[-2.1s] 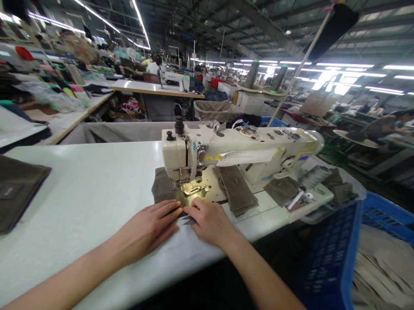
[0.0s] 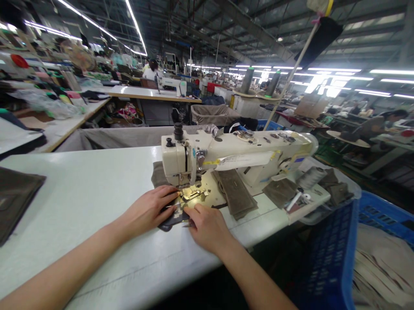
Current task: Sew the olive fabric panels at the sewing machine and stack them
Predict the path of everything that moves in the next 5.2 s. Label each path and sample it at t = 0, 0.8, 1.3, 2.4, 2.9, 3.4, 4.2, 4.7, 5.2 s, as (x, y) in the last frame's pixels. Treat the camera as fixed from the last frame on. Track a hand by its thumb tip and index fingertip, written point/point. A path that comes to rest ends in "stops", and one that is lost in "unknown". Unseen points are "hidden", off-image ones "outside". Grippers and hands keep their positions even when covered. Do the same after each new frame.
olive fabric panel with label: (162, 178) (146, 204) (143, 222) (124, 233) (130, 230) (81, 223) stops
olive fabric panel with label: (237, 193) (237, 193) (237, 193) (237, 193) (237, 193) (237, 188) (228, 213) (196, 240) (165, 255)
small thread snips: (187, 224) (189, 223) (190, 224) (190, 214) (214, 222) (242, 212) (261, 216) (237, 240) (211, 261)
left hand: (176, 205)/(182, 197) (163, 245)/(170, 220) (145, 204)/(142, 193) (148, 187)/(151, 183) (139, 201)/(141, 196) (153, 216)/(154, 211) (227, 218)/(223, 210) (193, 246)/(193, 221) (169, 215)/(167, 213)
right hand: (190, 222)/(184, 211) (194, 222)/(185, 215) (192, 220)/(185, 216) (168, 221)/(170, 218) (205, 217)/(200, 212) (238, 206)/(232, 203) (248, 211)/(241, 208) (217, 240)/(215, 238) (194, 271)/(195, 270)

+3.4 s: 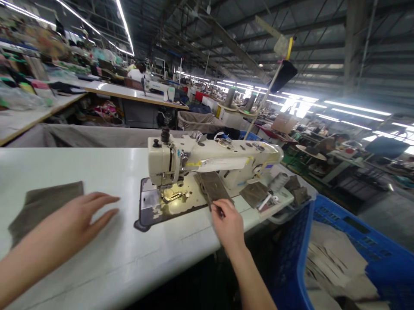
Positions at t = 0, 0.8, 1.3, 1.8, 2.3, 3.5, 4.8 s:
olive fabric panel with label: (217, 190) (207, 213) (175, 238) (141, 255) (142, 236) (149, 242) (149, 241)
small thread snips: (220, 212) (235, 214) (213, 234) (188, 257) (197, 247) (179, 282) (173, 278)
left hand: (131, 217)/(131, 213) (205, 215)/(202, 210) (171, 241)/(173, 220) (149, 212)/(147, 212) (140, 200)/(134, 202) (157, 199)/(152, 203) (157, 196)/(151, 202)
right hand: (216, 207)/(211, 204) (224, 210)/(218, 208) (195, 235)/(193, 235) (171, 267)/(172, 267) (175, 261)/(178, 244) (181, 268)/(168, 270) (171, 271)/(171, 272)

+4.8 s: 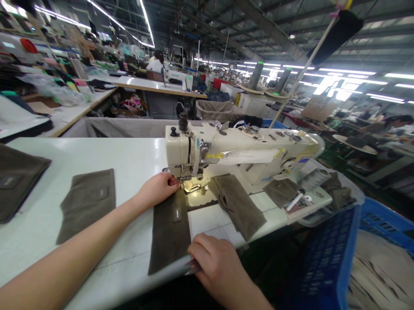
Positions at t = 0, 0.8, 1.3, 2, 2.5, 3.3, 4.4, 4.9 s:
olive fabric panel with label: (170, 228) (170, 216) (170, 208) (169, 191) (168, 179) (164, 168) (150, 174) (121, 181)
olive fabric panel with label: (238, 204) (238, 204) (238, 204) (238, 204) (238, 204) (238, 204) (230, 196) (227, 206)
small thread snips: (193, 268) (197, 277) (193, 255) (189, 225) (186, 212) (199, 223) (239, 214) (225, 239)
left hand: (177, 185)/(171, 191) (167, 265)/(188, 257) (175, 257)/(188, 246) (177, 226)/(189, 218) (177, 210)/(183, 205) (175, 192)/(182, 192) (158, 202)/(167, 192) (169, 252)/(183, 228)
right hand: (191, 260)/(192, 262) (204, 269)/(188, 252) (199, 251)/(187, 244) (194, 221)/(184, 216) (189, 207)/(183, 202) (204, 217)/(194, 208) (233, 204)/(232, 209) (217, 229)/(217, 223)

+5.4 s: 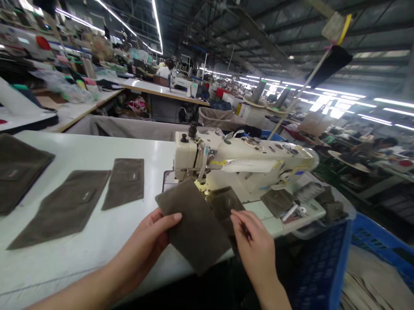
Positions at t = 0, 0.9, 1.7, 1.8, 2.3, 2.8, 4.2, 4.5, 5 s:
olive fabric panel with label: (193, 225) (190, 250) (176, 242) (179, 240) (181, 231) (174, 233) (164, 249) (164, 248) (178, 243)
small thread snips: (245, 230) (211, 246) (230, 229) (233, 228) (235, 228) (225, 235) (205, 242) (217, 235) (225, 233)
left hand: (185, 213)/(187, 202) (171, 304)/(198, 252) (164, 229)/(157, 226) (162, 225)/(156, 224) (163, 207)/(157, 208) (163, 201)/(159, 197) (189, 233)/(189, 239) (189, 232)/(186, 239) (166, 223)/(160, 224)
right hand: (235, 221)/(228, 216) (193, 250)/(191, 249) (211, 224)/(214, 231) (214, 222)/(216, 229) (214, 221)/(216, 226) (207, 232)/(211, 239) (198, 241)/(197, 250) (205, 233)/(207, 243) (214, 230)/(215, 236)

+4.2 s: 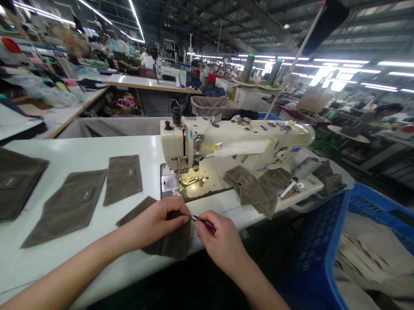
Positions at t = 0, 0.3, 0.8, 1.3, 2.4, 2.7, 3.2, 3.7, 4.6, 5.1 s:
olive fabric panel with label: (163, 232) (164, 232) (178, 226) (167, 223) (169, 220) (168, 220) (169, 217) (169, 208) (165, 182) (162, 170)
small thread snips: (204, 223) (214, 215) (223, 213) (202, 246) (194, 245) (193, 245) (193, 243) (194, 257) (188, 210) (185, 196)
left hand: (187, 217)/(189, 222) (187, 216)/(186, 222) (166, 211)/(160, 213) (173, 184)/(169, 188) (174, 181)/(171, 186) (174, 181)/(170, 185) (173, 180)/(171, 181) (168, 252)/(186, 242) (174, 214)/(183, 207) (171, 195)/(179, 192)
right hand: (197, 223)/(196, 231) (202, 215)/(206, 223) (211, 212)/(213, 217) (199, 245)/(189, 245) (195, 246)/(187, 247) (195, 246)/(188, 247) (195, 243)/(187, 243) (198, 251)/(187, 241) (189, 210)/(182, 205) (186, 195)/(180, 191)

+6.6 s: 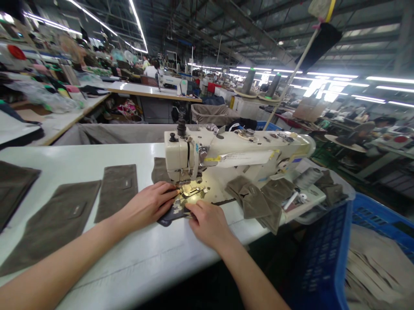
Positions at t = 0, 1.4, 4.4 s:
olive fabric panel with label: (162, 175) (153, 204) hidden
small thread snips: (191, 215) (202, 225) (262, 213)
left hand: (174, 199)/(181, 195) (148, 193)/(137, 197) unknown
right hand: (192, 216)/(185, 207) (205, 225)/(195, 218) (264, 213)/(253, 205)

